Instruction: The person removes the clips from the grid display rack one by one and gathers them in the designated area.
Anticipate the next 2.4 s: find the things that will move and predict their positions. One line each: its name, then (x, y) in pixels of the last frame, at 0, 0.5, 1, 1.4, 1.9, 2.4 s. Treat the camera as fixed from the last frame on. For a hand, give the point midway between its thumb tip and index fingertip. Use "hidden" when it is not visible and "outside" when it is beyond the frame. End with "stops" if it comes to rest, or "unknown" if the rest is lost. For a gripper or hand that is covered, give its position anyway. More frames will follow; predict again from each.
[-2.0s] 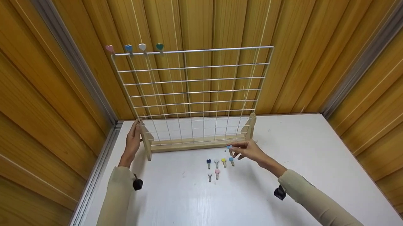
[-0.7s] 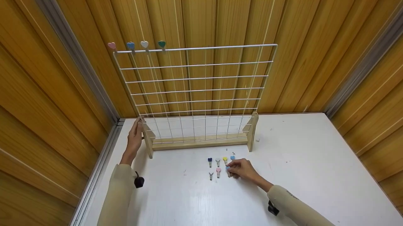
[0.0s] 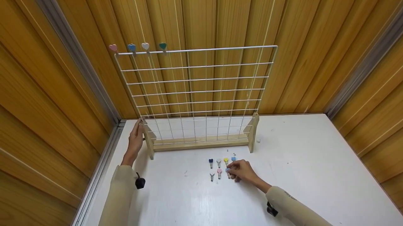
right hand: (230, 172) (230, 171) (231, 162) (225, 149) (216, 133) (193, 92)

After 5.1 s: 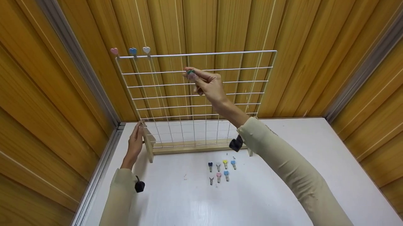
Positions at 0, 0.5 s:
green heart clip: (191, 73) (230, 110)
right hand: (192, 74) (232, 111)

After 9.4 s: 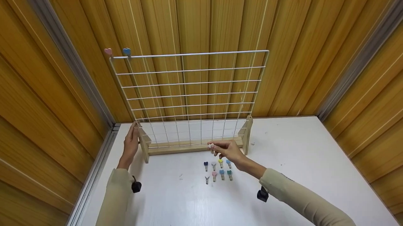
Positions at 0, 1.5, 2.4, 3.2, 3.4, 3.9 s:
white heart clip: (212, 148) (211, 190) stops
right hand: (213, 147) (214, 189) (211, 187) (209, 172) (205, 161) (190, 129)

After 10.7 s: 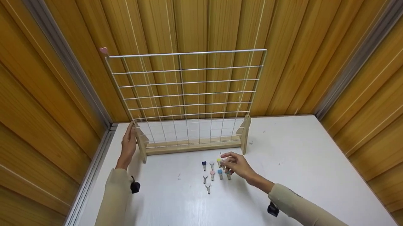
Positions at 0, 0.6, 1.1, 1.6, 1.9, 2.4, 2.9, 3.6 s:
light blue heart clip: (223, 164) (222, 176) (222, 184) stops
right hand: (224, 162) (223, 178) (224, 185) (223, 185) (225, 182) (225, 167) (208, 144) (174, 103)

